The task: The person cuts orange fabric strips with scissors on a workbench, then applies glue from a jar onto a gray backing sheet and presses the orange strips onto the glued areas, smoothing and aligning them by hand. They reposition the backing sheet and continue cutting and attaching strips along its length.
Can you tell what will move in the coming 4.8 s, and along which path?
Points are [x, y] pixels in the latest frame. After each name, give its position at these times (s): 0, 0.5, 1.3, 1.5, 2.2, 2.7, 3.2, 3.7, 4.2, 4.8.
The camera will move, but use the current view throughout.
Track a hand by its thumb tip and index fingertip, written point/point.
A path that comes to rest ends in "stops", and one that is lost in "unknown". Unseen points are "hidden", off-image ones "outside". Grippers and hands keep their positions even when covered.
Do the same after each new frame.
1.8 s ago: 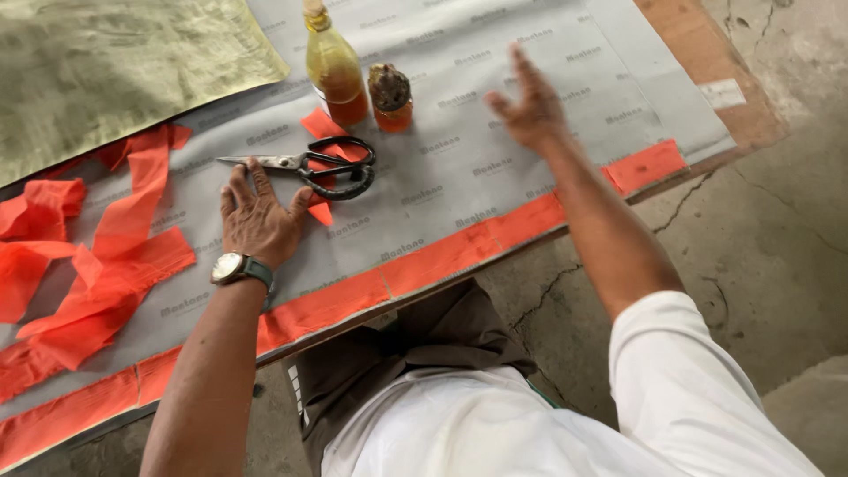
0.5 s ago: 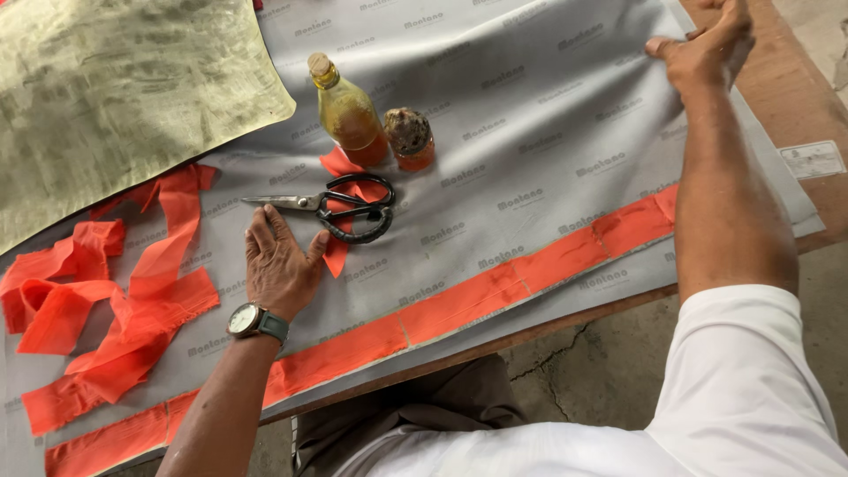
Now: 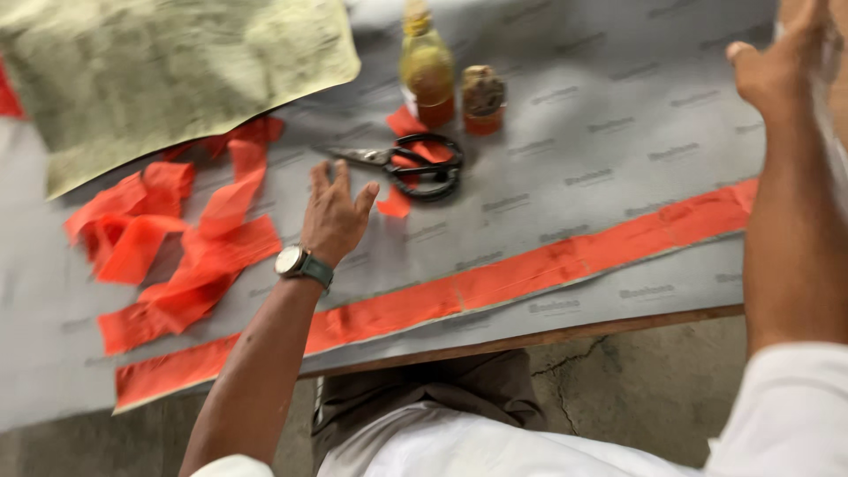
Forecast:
gray sheet with orange border: [464, 212] [443, 193] [443, 193] [465, 189] [436, 196] [423, 197] [423, 204] [437, 196] [410, 209] [410, 209]
large gray backing sheet: [450, 331] [450, 331] [450, 331] [450, 331] [450, 331] [450, 331] [450, 331] [450, 331] [340, 336] [331, 329]
left hand: [369, 190]/[336, 168] [286, 234]/[285, 228] [148, 268]/[127, 272] [150, 258]/[104, 257] [114, 235]/[69, 232] [122, 237]/[70, 229] [122, 235]/[63, 230] unknown
right hand: [730, 54]/[790, 0] [328, 289]/[318, 215] [276, 318]/[269, 250] [308, 272]/[311, 208] [318, 227]/[316, 169] [553, 121]/[603, 68] [625, 91]/[686, 39] [663, 90]/[694, 57] [838, 265]/outside [797, 246]/outside

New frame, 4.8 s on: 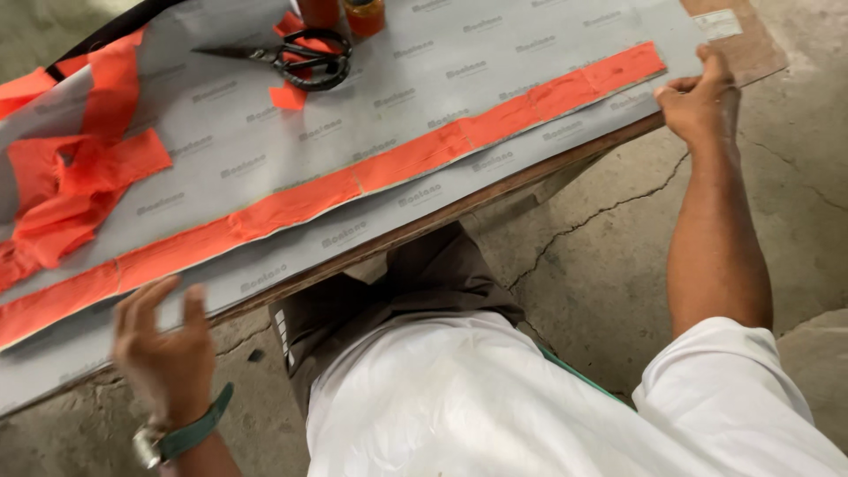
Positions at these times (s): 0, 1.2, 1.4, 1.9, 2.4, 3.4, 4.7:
large gray backing sheet: [278, 262] [277, 263] [270, 266] [269, 267] [259, 274] [273, 257] [265, 263]
left hand: [188, 299]/[170, 294] [561, 85]/[556, 74] [510, 147]/[508, 132] [541, 148]/[532, 143] [528, 155]/[521, 156] [294, 253]/[306, 259] [161, 315]/[179, 323]
right hand: [663, 93]/[703, 51] [640, 104]/[686, 67] [643, 100]/[686, 64] [640, 77]/[682, 50] [654, 106]/[696, 85] [591, 118]/[652, 71] [613, 113]/[678, 59]

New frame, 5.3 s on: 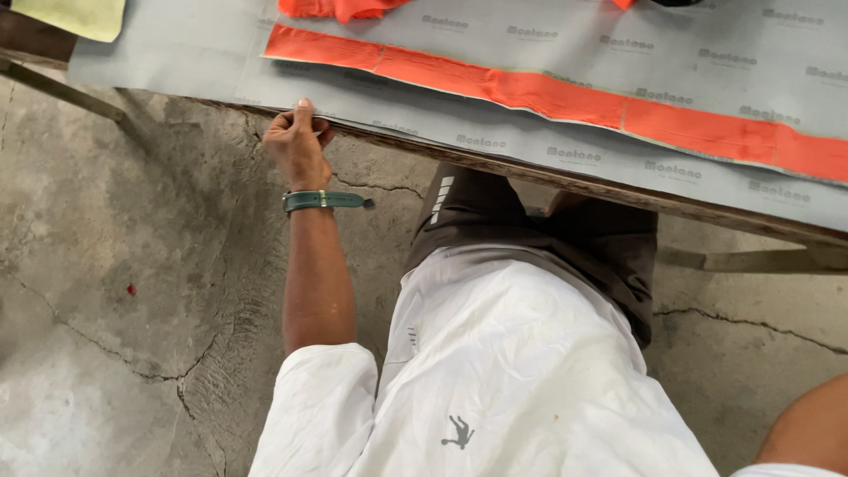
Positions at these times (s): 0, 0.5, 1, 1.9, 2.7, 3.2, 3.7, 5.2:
large gray backing sheet: [437, 122] [483, 134] [465, 128] stops
short orange fabric piece: outside outside outside outside [563, 42] [606, 75] outside outside
left hand: [301, 95]/[307, 111] [272, 83]/[278, 108] [488, 27]/outside [522, 25]/outside [539, 138]/[542, 127] [587, 112]/[605, 69] outside outside

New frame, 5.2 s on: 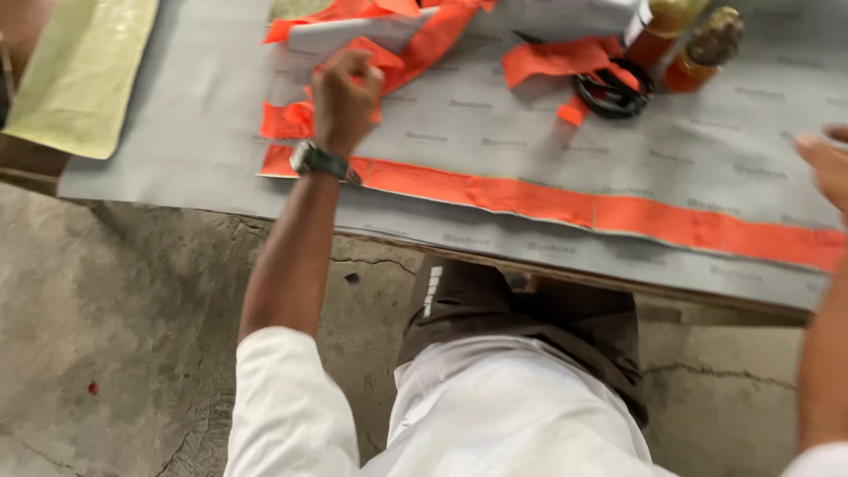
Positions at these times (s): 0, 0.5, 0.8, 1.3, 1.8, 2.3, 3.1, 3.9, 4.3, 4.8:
gray sheet with orange border: [590, 146] [570, 165] [572, 169] [590, 160] [572, 145] [576, 157] [584, 147] stops
small glue jar: [702, 52] [702, 52] [702, 52] [702, 52] [702, 52] [702, 52] [702, 52] [697, 110] [665, 127] [665, 127]
right hand: [754, 143]/[808, 106] outside outside outside outside outside [703, 106]/[821, 5] [676, 133]/[789, 29] [743, 94]/[827, 1] [691, 20]/outside

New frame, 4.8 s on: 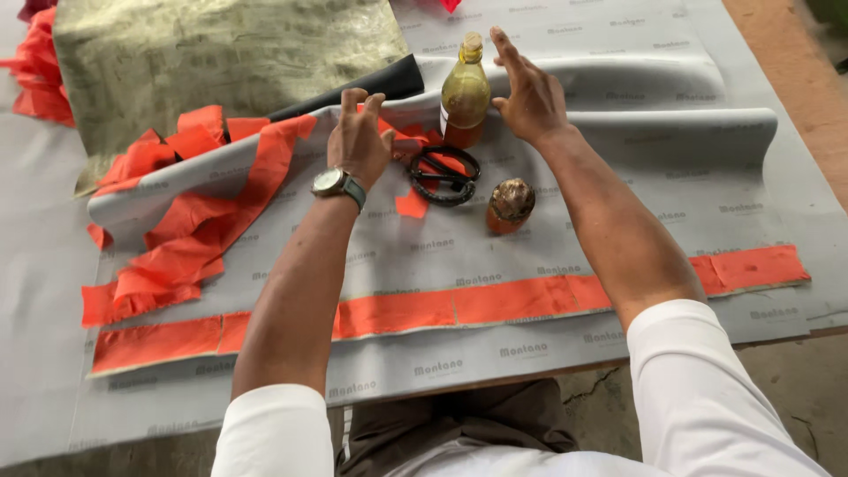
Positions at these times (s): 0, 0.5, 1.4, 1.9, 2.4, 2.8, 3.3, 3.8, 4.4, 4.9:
gray sheet with orange border: [444, 225] [439, 211] [432, 202] stops
small glue jar: [509, 207] [509, 207] [498, 175] [499, 164] stops
tall bottle of yellow liquid: [465, 97] [465, 97] [513, 100] hidden hidden hidden hidden [506, 110] stops
left hand: [392, 137]/[380, 103] [359, 80]/[357, 74] [543, 98]/[527, 69] [366, 241]/[358, 223] [234, 346]/[203, 311] [189, 307]/[161, 289] [494, 329]/[483, 278] [453, 316]/[450, 288] [484, 295]/[481, 268] [473, 276]/[473, 259]
right hand: [495, 102]/[496, 32] [492, 43]/[492, 1] [497, 208]/[545, 115] [574, 267]/[621, 216] [532, 318]/[557, 260] [553, 302]/[580, 247] [511, 287]/[508, 249] [475, 344]/[508, 261] [516, 240]/[519, 212] [493, 273]/[526, 225]

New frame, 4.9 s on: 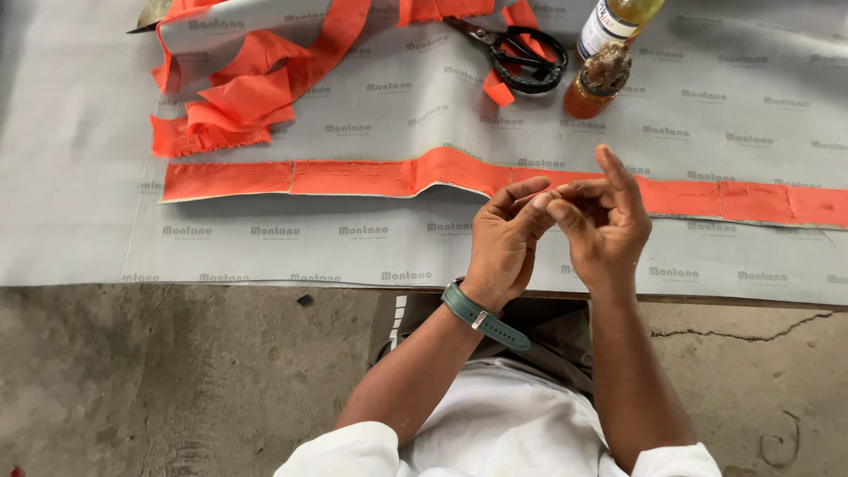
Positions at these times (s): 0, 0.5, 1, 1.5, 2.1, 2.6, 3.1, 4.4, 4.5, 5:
short orange fabric piece: [444, 9] [444, 9] [444, 9] [444, 9] [444, 9] [444, 9] [444, 9] [412, 204] [406, 206] [435, 201]
black-handled scissors: [513, 53] [513, 53] [513, 53] [513, 53] [513, 53] [513, 53] [513, 53] [513, 53] [513, 53] [484, 40]
left hand: [542, 199]/[543, 183] [541, 215]/[531, 191] [496, 160]/[490, 126] [521, 187]/[494, 130] [466, 130]/[454, 93] [445, 126]/[443, 91] [458, 8]/outside [358, 227]/[348, 196] [354, 233]/[334, 202] [410, 191]/[409, 178]
right hand: [565, 199]/[615, 151] [580, 174]/[613, 140] [539, 278]/[561, 190] [545, 254]/[563, 150] [512, 289]/[537, 170] [489, 295]/[524, 170] [529, 260]/[580, 193] [531, 114]/[530, 46] [513, 81]/[504, 18] [518, 62]/outside

